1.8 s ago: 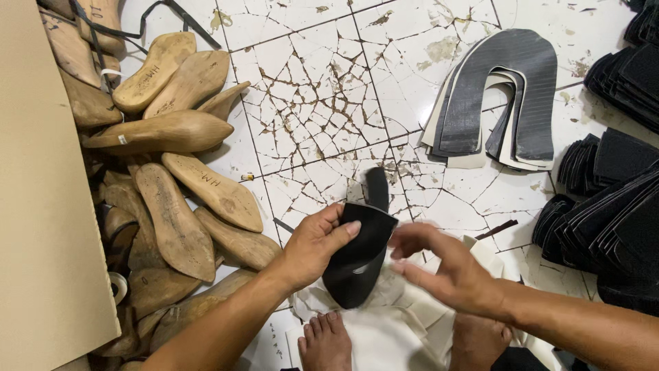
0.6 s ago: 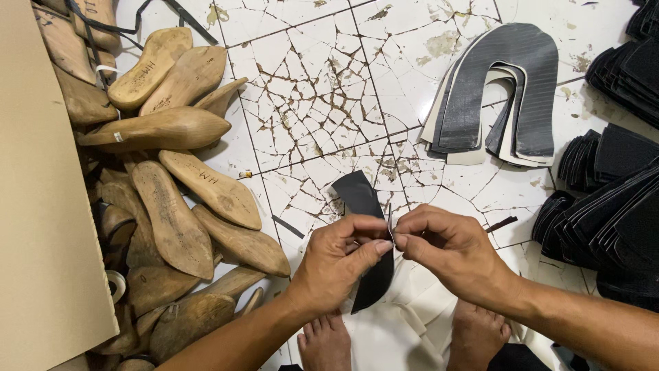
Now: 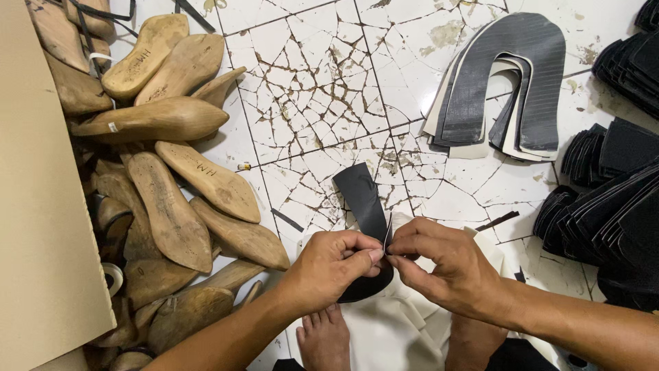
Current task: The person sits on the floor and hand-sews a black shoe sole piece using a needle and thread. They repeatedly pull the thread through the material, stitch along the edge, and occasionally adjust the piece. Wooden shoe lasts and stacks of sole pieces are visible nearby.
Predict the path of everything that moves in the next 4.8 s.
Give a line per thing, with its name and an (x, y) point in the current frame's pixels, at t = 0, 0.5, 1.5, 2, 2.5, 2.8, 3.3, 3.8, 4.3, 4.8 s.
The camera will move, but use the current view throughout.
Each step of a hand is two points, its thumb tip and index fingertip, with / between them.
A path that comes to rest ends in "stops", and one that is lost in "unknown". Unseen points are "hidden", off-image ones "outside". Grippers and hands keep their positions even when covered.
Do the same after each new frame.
left hand: (375, 253)/(380, 255) (377, 258)/(381, 263) (377, 264)/(378, 270) (381, 272)/(379, 274) (385, 276)/(382, 277) (383, 277)/(382, 278) (382, 279)/(383, 280) (385, 280)/(384, 281) (380, 273)/(378, 276) (383, 270)/(379, 273)
right hand: (394, 263)/(392, 251) (397, 270)/(390, 257) (394, 278)/(390, 263) (397, 268)/(395, 273) (401, 275)/(400, 274) (401, 274)/(400, 276) (400, 275)/(398, 276) (403, 273)/(402, 277) stops

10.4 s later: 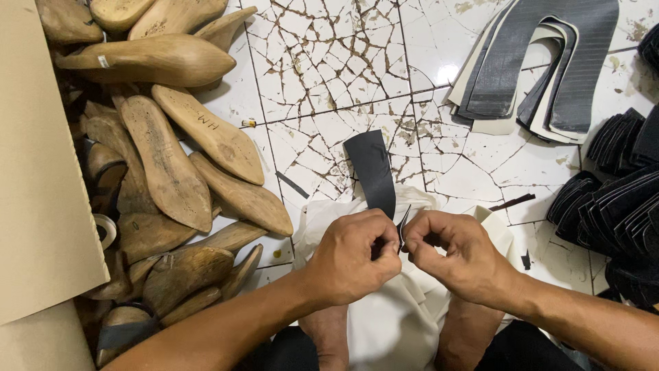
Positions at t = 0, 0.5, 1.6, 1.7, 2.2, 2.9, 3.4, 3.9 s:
black U-shaped leather shoe piece: (380, 194) (380, 194) (380, 191) (380, 190) (380, 189) (380, 190) (380, 193) (385, 214)
left hand: (393, 252)/(388, 248) (394, 243)/(390, 245) (396, 241)/(390, 241) (397, 241)/(390, 238) (397, 239)/(392, 236) (395, 240)/(387, 236) (391, 239)/(391, 237) (380, 226)/(387, 209)
right hand: (413, 248)/(413, 250) (413, 247)/(410, 248) (415, 243)/(411, 243) (413, 241)/(411, 241) (414, 240)/(412, 242) (412, 240)/(412, 242) (409, 247)/(412, 246) (410, 232)/(410, 222)

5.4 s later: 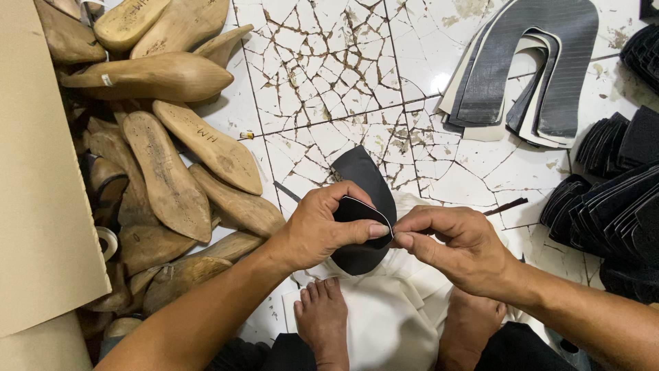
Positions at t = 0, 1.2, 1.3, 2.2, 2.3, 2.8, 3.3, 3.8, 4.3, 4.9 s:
black U-shaped leather shoe piece: (367, 213) (366, 211) (366, 211) (367, 210) (366, 210) (370, 203) (377, 189) (379, 190) stops
left hand: (379, 230)/(373, 214) (384, 226)/(375, 216) (384, 227)/(375, 217) (387, 226)/(375, 216) (388, 226)/(375, 217) (389, 215)/(365, 173) (395, 224)/(397, 217) (397, 227)/(395, 220) (398, 229)/(394, 225) (392, 219)/(394, 221)
right hand: (407, 243)/(394, 240) (409, 237)/(396, 235) (409, 237)/(396, 234) (409, 233)/(399, 230) (411, 234)/(401, 230) (417, 225)/(415, 228) (411, 224)/(409, 222) (410, 228)/(410, 226) stops

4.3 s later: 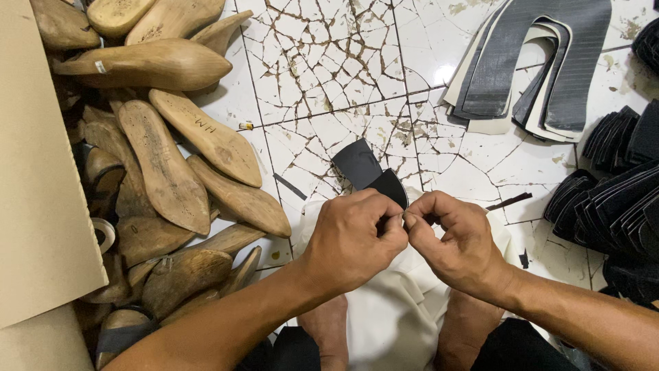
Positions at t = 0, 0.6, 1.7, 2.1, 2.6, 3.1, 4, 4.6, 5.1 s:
black U-shaped leather shoe piece: (382, 183) (384, 187) (378, 178) (377, 175) (374, 180) (372, 178) (371, 181) (378, 200) (374, 197)
left hand: (399, 223)/(395, 220) (393, 213)/(395, 215) (393, 207)/(393, 206) (393, 209)/(389, 209) (396, 218)/(388, 216) (396, 214)/(388, 212) (396, 221)/(391, 219) (389, 209)/(402, 179) (386, 211)/(384, 188)
right hand: (412, 225)/(411, 223) (412, 222)/(412, 222) (408, 213)/(403, 213) (408, 211)/(401, 214) (410, 219)/(405, 221) (410, 218)/(405, 219) (415, 221)/(410, 226) (411, 225)/(406, 230) (407, 218)/(397, 220)

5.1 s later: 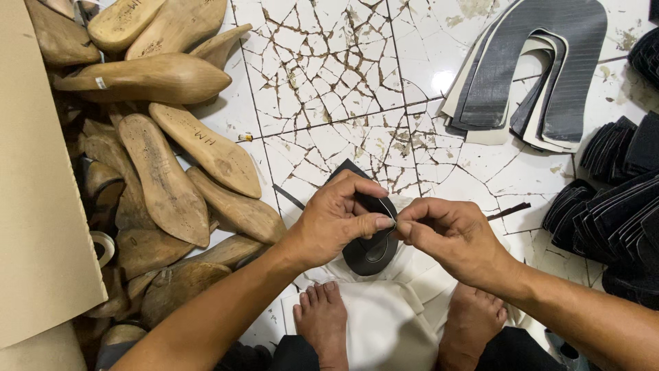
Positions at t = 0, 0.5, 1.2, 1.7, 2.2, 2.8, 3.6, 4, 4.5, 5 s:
black U-shaped leather shoe piece: (373, 208) (371, 204) (371, 203) (372, 202) (372, 201) (378, 188) (372, 189) (375, 190) (375, 190) (381, 198)
left hand: (385, 222)/(383, 199) (388, 217)/(380, 194) (391, 216)/(382, 196) (392, 214)/(382, 195) (398, 213)/(385, 193) (395, 219)/(396, 210) (399, 234)/(386, 227) (394, 226)/(390, 225) (393, 232)/(381, 233) (386, 230)/(387, 227)
right hand: (406, 229)/(396, 231) (414, 222)/(400, 223) (416, 221)/(403, 220) (415, 221)/(402, 219) (416, 218)/(409, 218) (412, 216)/(408, 217) (412, 225)/(409, 227) (412, 229)/(409, 228) (407, 232)/(406, 230) (406, 233)/(407, 231)

